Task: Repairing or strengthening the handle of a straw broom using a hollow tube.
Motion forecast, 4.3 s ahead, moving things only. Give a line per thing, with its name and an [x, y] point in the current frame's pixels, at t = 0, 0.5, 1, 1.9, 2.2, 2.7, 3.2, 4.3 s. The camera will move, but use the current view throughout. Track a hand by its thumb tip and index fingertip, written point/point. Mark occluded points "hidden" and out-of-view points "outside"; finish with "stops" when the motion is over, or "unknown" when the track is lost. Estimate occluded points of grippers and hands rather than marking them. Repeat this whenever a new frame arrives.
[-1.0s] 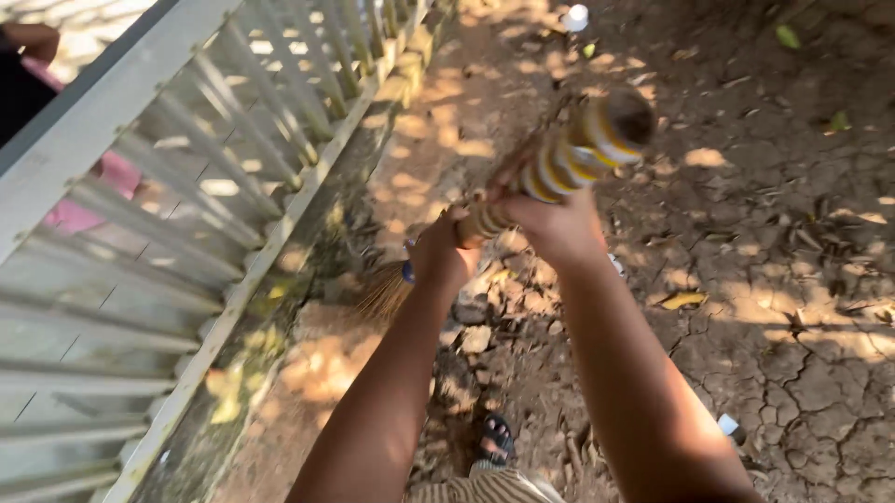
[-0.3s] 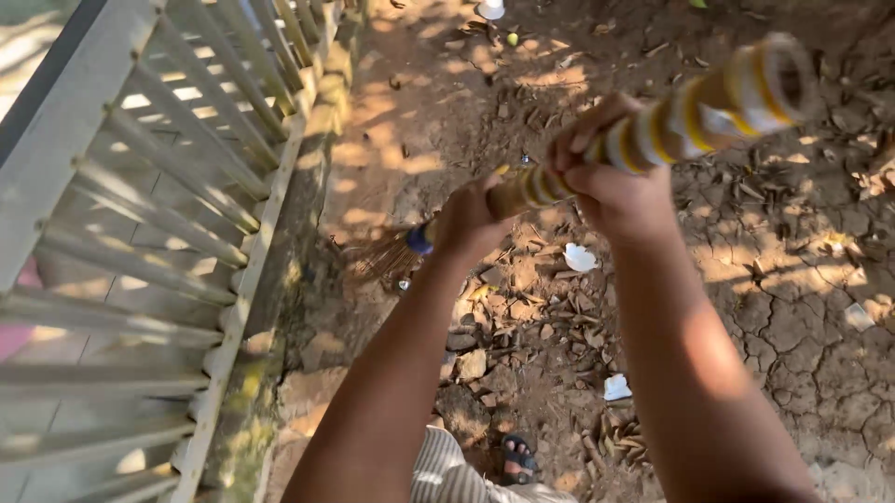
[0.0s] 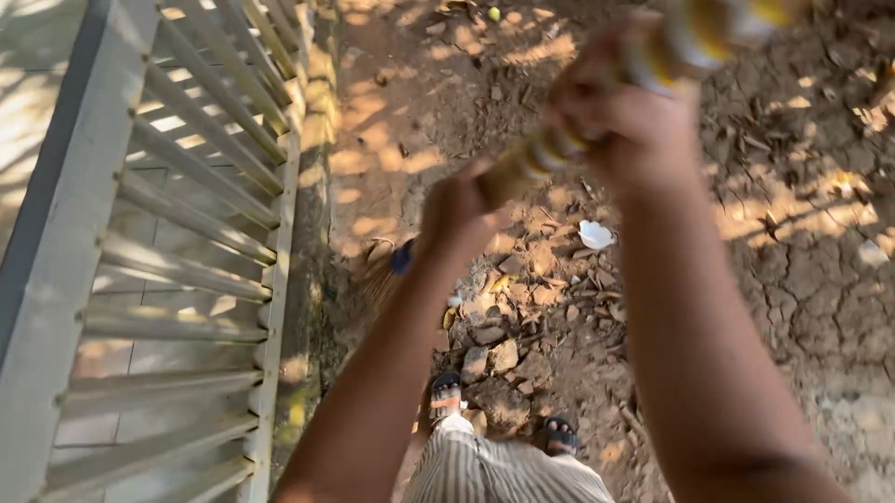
straw broom with yellow-striped handle: [538, 156] [531, 79] [518, 121] [531, 126] [526, 157] [668, 156] [804, 156] [750, 110]
left hand: [508, 202]/[494, 164] [506, 117]/[490, 102] [526, 179]/[510, 166] [504, 154]/[497, 148] [531, 214]/[519, 194] [631, 190]/[613, 173] [701, 201]/[683, 186] [701, 197]/[699, 186]
right hand: [590, 107]/[604, 65] [463, 86]/[475, 73] [515, 58]/[503, 56] [524, 109]/[535, 85] [520, 94]/[527, 83] [721, 97]/[732, 92] [826, 122]/[893, 76] [800, 21]/[821, 4]

